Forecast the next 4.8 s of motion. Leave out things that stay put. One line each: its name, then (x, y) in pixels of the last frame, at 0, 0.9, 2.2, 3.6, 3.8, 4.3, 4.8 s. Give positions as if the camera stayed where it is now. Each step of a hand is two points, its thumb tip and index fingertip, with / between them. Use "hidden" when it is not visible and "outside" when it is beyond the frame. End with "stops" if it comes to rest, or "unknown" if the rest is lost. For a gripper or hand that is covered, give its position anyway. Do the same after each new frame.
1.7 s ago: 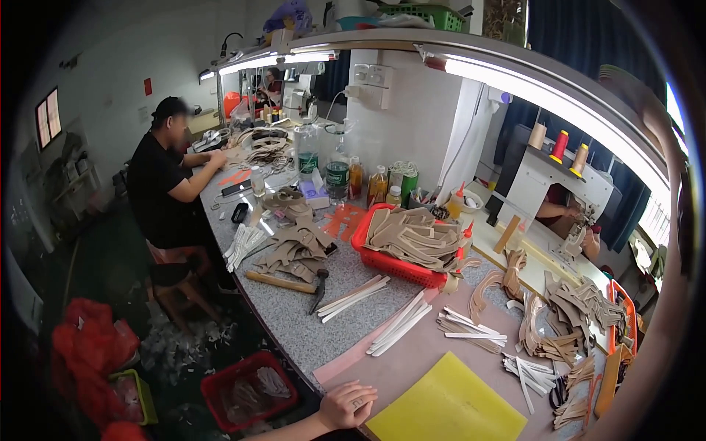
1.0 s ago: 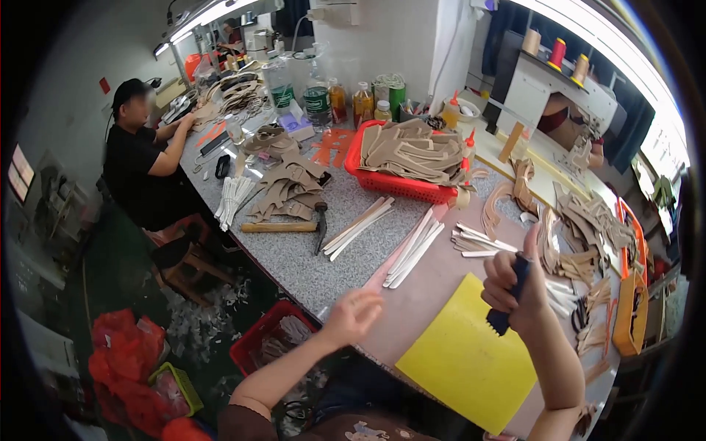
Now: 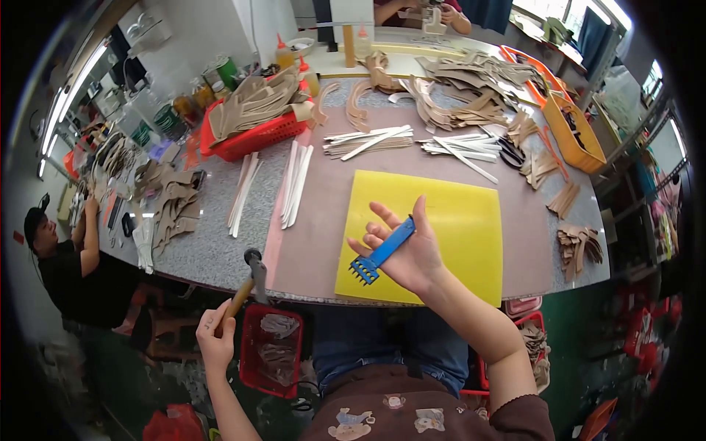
wooden-handled hammer: (242, 295) (311, 248) stops
blue multi-prong hole punch: (385, 250) (534, 228) stops
large bunch of tan and white strips: (366, 143) (366, 143) (379, 131) (411, 221) (413, 231) (413, 236) (412, 241)
left hand: (232, 318)/(230, 303) (337, 230)/(341, 213) (362, 154)/(349, 148) (410, 291)/(402, 243) (409, 286)/(395, 240) (413, 297)/(400, 248) (418, 296)/(401, 247)
right hand: (424, 192)/(373, 202) (526, 234)/(530, 219) (471, 268)/(473, 246) (416, 250)/(411, 226) (423, 272)/(417, 246) (421, 236)/(421, 230) (409, 242)/(410, 237)

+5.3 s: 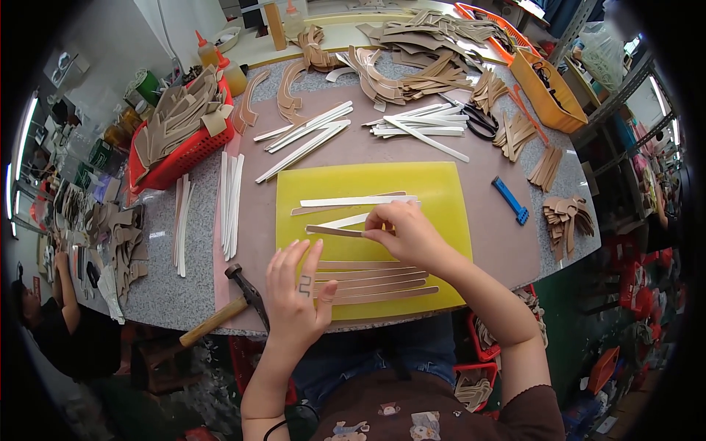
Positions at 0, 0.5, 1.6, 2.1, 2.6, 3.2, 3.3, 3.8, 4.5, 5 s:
wooden-handled hammer: (226, 313) (226, 313) (226, 313) (226, 313) (226, 313) (226, 313) (226, 313) (226, 313) (211, 297) (268, 217)
blue multi-prong hole punch: (511, 201) (511, 201) (511, 201) (511, 201) (511, 201) (511, 201) (511, 201) (511, 201) (515, 185) (326, 164)
small bunch of tan and white strips: (304, 151) (304, 151) (315, 141) (366, 177) (350, 192) (349, 201) stops
tan leather strip: hidden hidden hidden (309, 152) (309, 152) (309, 152) (312, 153) (343, 183) stops
left hand: (351, 291)/(318, 244) (368, 287)/(338, 240) (301, 152)/(295, 151) (346, 182)/(344, 169) (385, 243)/(360, 196) (368, 224)/(339, 187) (370, 225)/(343, 186) (299, 284)/(283, 244) (215, 339)/(218, 324) (261, 261)/(256, 233)
right hand: (371, 240)/(372, 237) (367, 236)/(367, 233) (350, 253)/(346, 223) (376, 234)/(370, 220) (381, 193)/(374, 180) (347, 172)/(346, 166) (328, 157)/(327, 152) (354, 187)/(356, 183) (510, 176)/(510, 182) (324, 167)/(321, 162)

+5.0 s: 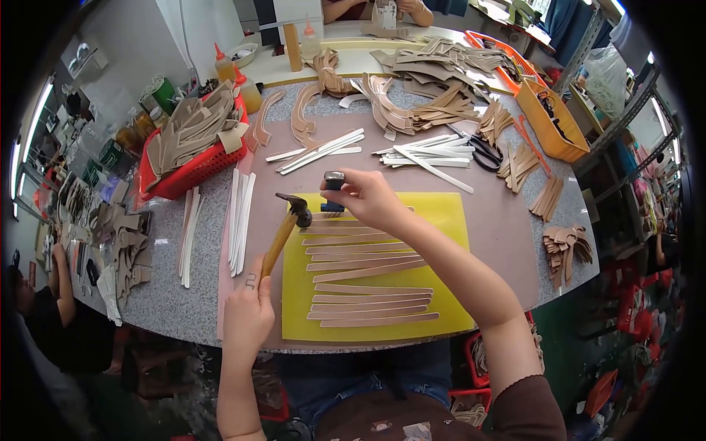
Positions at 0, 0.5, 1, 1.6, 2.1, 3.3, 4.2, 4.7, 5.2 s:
wooden-handled hammer: (279, 241) (278, 242) (277, 240) (273, 243) (262, 204) (282, 239) (205, 195) (282, 249) (281, 258)
blue multi-prong hole punch: (333, 192) (330, 196) (328, 196) (325, 198) (326, 202) (332, 205) (330, 212) (335, 207) (325, 216)
left hand: (265, 281)/(262, 253) (264, 285)/(260, 258) (263, 283)/(260, 256) (258, 285)/(254, 256) (221, 275)/(201, 229) (266, 286)/(268, 251) (206, 279)/(177, 233) (266, 294)/(270, 259) (265, 308)/(267, 273)
right hand: (331, 195)/(328, 189) (328, 202)/(325, 197) (330, 202)/(328, 198) (326, 206)/(327, 202) (326, 207)/(325, 202) (333, 214)/(332, 210) (331, 220)/(333, 216) (336, 213)/(339, 212) (327, 226)/(324, 220)

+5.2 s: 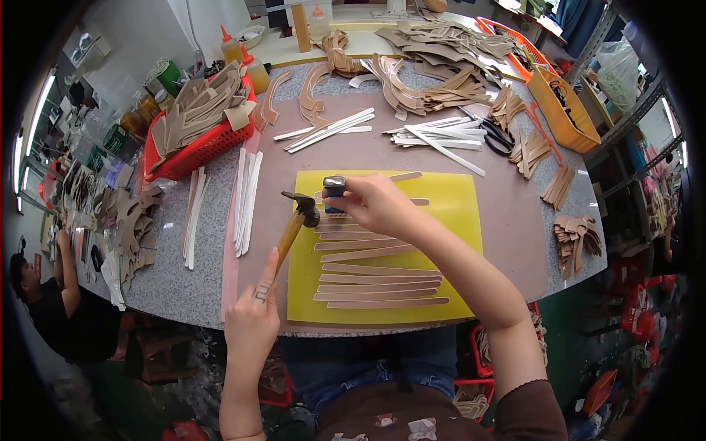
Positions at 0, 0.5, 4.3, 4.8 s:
wooden-handled hammer: (288, 237) (287, 238) (283, 247) (255, 251)
blue multi-prong hole punch: (334, 194) (332, 197) (344, 217) (341, 223)
left hand: (271, 290)/(273, 254) (270, 292)/(273, 253) (264, 295)/(263, 255) (259, 311)/(253, 273)
right hand: (337, 205)/(334, 199) (334, 208)/(331, 201) (345, 227)/(341, 223) (344, 230)/(341, 225)

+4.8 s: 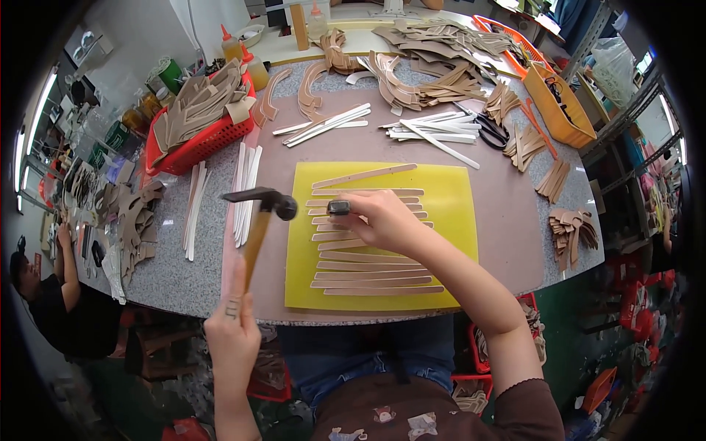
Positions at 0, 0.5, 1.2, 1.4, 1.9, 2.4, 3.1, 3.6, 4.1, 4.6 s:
wooden-handled hammer: (255, 238) (295, 244) (295, 244) (263, 223) (286, 253) (299, 254) (299, 254) (252, 230) (283, 258) (298, 275)
blue multi-prong hole punch: (339, 213) (349, 208) (346, 213) (348, 216) (343, 215) (351, 217) (342, 220) (342, 221) (338, 224) (356, 225)
left hand: (257, 299)/(252, 259) (279, 298)/(283, 261) (278, 299)/(282, 261) (242, 285)/(227, 245) (262, 307)/(258, 270) (278, 310)/(283, 272) (281, 311)/(283, 274) (240, 295)/(226, 256) (258, 312)/(251, 276) (280, 328)/(282, 293)
right hand: (342, 220)/(338, 214) (350, 216)/(348, 209) (347, 225)/(345, 219) (349, 226)/(347, 220) (347, 226)/(340, 218) (352, 224)/(351, 217) (345, 233)/(341, 225) (344, 232)/(340, 225) (343, 235)/(338, 229) (355, 235)/(352, 230)

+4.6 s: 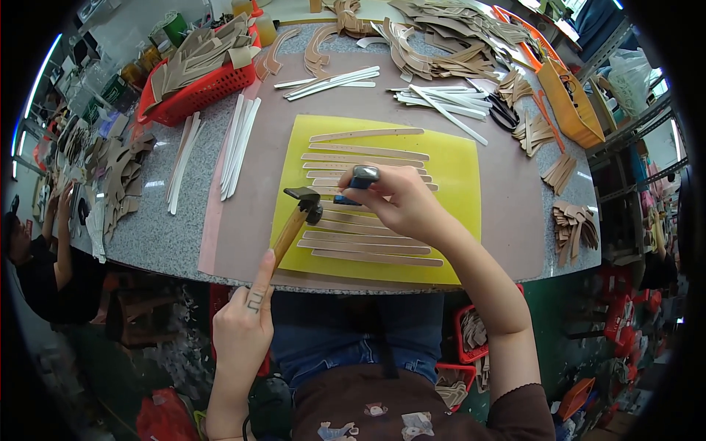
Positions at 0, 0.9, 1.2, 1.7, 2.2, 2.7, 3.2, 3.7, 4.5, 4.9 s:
wooden-handled hammer: (288, 235) (289, 233) (288, 233) (229, 210) (291, 227) (294, 229) (49, 325) (292, 237) (292, 239) (168, 267)
blue multi-prong hole punch: (356, 185) (349, 194) (350, 192) (341, 198) (377, 191) (351, 201) (341, 207) (399, 188) (350, 212) (342, 213)
left hand: (263, 293)/(268, 253) (262, 296)/(268, 255) (260, 293)/(265, 251) (235, 289)/(228, 249) (266, 288)/(272, 248) (269, 290)/(275, 250) (129, 329)/(64, 272) (266, 293)/(272, 256) (265, 296)/(270, 256) (181, 305)/(127, 260)
right hand: (354, 196)/(351, 190) (346, 207)/(345, 200) (346, 205)/(345, 198) (346, 208)/(343, 204) (375, 190)/(373, 179) (349, 214)/(346, 208) (339, 219)/(334, 211) (387, 192)/(381, 183) (348, 225)/(342, 216) (343, 225)/(339, 221)

